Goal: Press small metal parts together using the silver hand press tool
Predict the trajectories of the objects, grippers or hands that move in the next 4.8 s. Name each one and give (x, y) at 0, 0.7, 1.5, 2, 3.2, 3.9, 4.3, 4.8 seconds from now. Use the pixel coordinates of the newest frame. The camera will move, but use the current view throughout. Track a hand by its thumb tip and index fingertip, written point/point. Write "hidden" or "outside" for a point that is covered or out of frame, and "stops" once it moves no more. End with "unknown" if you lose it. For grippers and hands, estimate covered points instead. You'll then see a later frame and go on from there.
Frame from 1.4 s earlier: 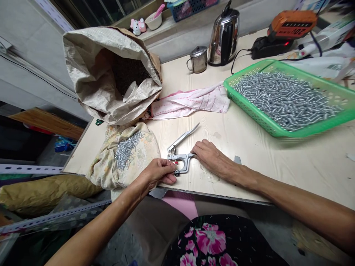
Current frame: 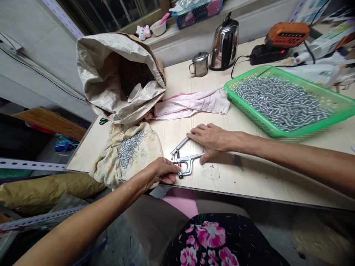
silver hand press tool: (187, 157) (188, 158) (197, 149) (192, 152) (192, 149) (187, 153) (188, 155) (188, 156)
small metal pin: hidden hidden hidden hidden hidden (151, 153) (176, 165) (179, 167)
left hand: (186, 171)/(178, 173) (187, 171)/(177, 173) (197, 153)/(196, 146) (191, 148)/(187, 136) (150, 117)/(151, 120) (150, 152)/(151, 154) (178, 165)/(175, 166) (183, 165)/(178, 167)
right hand: (200, 162)/(190, 139) (200, 161)/(194, 142) (203, 153)/(203, 147) (203, 156)/(197, 140) (203, 150)/(201, 155) (198, 155)/(198, 158) stops

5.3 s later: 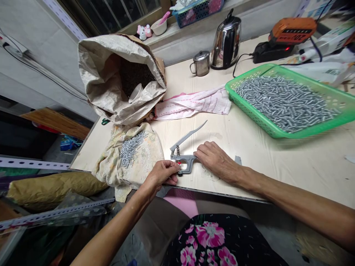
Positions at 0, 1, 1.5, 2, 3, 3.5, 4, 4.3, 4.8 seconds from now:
silver hand press tool: (189, 157) (189, 159) (190, 159) (199, 152) (189, 156) (186, 158) (189, 149) (188, 150) (190, 155)
left hand: (185, 166)/(180, 170) (183, 172)/(181, 175) (182, 163)/(179, 167) (199, 159)/(198, 152) (181, 165)/(175, 170) (178, 163)/(171, 168) (212, 123)/(203, 129) (227, 72)/(224, 67) (133, 153)/(136, 155)
right hand: (199, 156)/(199, 160) (200, 164)/(192, 140) (199, 160)/(197, 148) (206, 156)/(207, 151) (197, 157)/(197, 159) (199, 157)/(196, 159) (200, 153)/(196, 154) (202, 154)/(197, 156) (200, 156)/(198, 160)

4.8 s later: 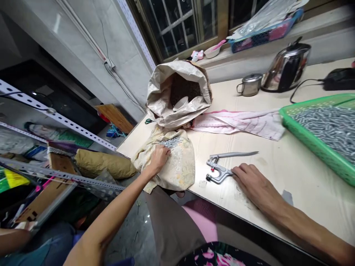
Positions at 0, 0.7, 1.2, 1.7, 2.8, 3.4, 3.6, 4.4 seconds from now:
silver hand press tool: (224, 170) (221, 171) (222, 172) (221, 172) (220, 173) (231, 168) (231, 168) (217, 170)
small metal pin: hidden (181, 151) (211, 178) (210, 180) (212, 181) hidden hidden hidden
left hand: (168, 152)/(169, 155) (181, 152)/(182, 153) (213, 177)/(209, 178) (212, 178)/(206, 183) (215, 181)/(204, 185) (229, 171)/(231, 167) (230, 170)/(231, 172) (209, 178)/(199, 181)
right hand: (236, 175)/(232, 178) (235, 173)/(230, 172) (234, 174)/(231, 173) (233, 175)/(231, 177) (236, 179)/(232, 160) (236, 173)/(236, 167) (233, 170)/(237, 170) (230, 173)/(231, 176)

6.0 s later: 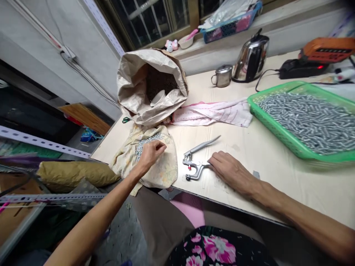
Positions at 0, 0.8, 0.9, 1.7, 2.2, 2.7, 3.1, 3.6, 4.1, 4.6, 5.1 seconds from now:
silver hand press tool: (199, 165) (200, 164) (200, 164) (199, 165) (200, 164) (211, 162) (204, 165) (198, 167) (200, 164) (202, 163) (201, 166)
small metal pin: (165, 147) (189, 171) (189, 172) (190, 174) hidden hidden hidden hidden hidden hidden hidden
left hand: (165, 147)/(165, 149) (190, 171)/(188, 174) (190, 171)/(188, 175) (192, 172)/(188, 177) (195, 168)/(191, 165) (210, 166)/(209, 164) (201, 163)/(199, 151) (189, 175)/(185, 177) (187, 172)/(182, 176) (212, 110)/(210, 108) (155, 150)/(157, 154)
right hand: (212, 165)/(213, 170) (215, 161)/(215, 168) (215, 162)/(215, 168) (213, 172)/(207, 147) (213, 168)/(212, 156) (216, 164)/(217, 163) (215, 171)/(207, 151) (207, 168)/(208, 171) (212, 164)/(211, 170) (210, 167)/(209, 172) (207, 169)/(207, 170)

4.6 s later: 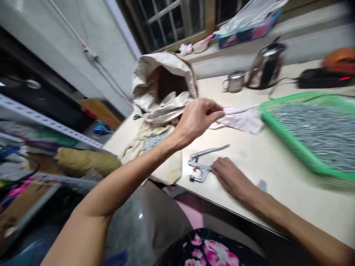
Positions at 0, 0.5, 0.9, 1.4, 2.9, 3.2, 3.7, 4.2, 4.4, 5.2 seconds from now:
silver hand press tool: (203, 167) (202, 170) (194, 172) (191, 166) (205, 172) (206, 172) (206, 172) (204, 173) (204, 174) (204, 171)
small metal pin: hidden hidden (159, 155) (157, 158) (192, 176) (193, 178) (193, 179) (193, 181) (194, 182) hidden
left hand: (216, 116)/(215, 115) (159, 150)/(160, 154) (159, 155)/(161, 155) (159, 158)/(158, 159) (196, 176)/(191, 178) (197, 177)/(192, 178) (199, 181)/(191, 182) (200, 184)/(192, 184) (200, 185)/(193, 185) (206, 181)/(202, 165)
right hand: (211, 172)/(210, 176) (208, 174)/(208, 174) (190, 162)/(188, 155) (154, 156)/(161, 158) (220, 176)/(221, 182) (221, 177)/(222, 183) (221, 175)/(221, 183) (213, 182)/(210, 156) (214, 182)/(209, 156) (216, 177)/(214, 164)

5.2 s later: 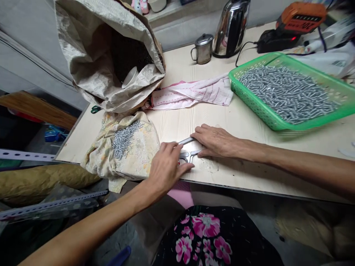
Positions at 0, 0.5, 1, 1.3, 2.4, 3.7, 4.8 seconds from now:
silver hand press tool: (186, 151) (197, 145) (185, 149) (179, 143) (184, 150) stops
left hand: (190, 161)/(184, 146) (197, 149)/(195, 146) (181, 140)/(176, 127) (168, 168)/(172, 162) (130, 148)/(129, 149) (177, 157)/(173, 160) (181, 161)/(173, 165)
right hand: (199, 155)/(195, 142) (201, 147)/(203, 143) (195, 147)/(189, 132) (173, 157)/(176, 160) (270, 101)/(250, 98) (193, 149)/(197, 154) (194, 150)/(196, 154)

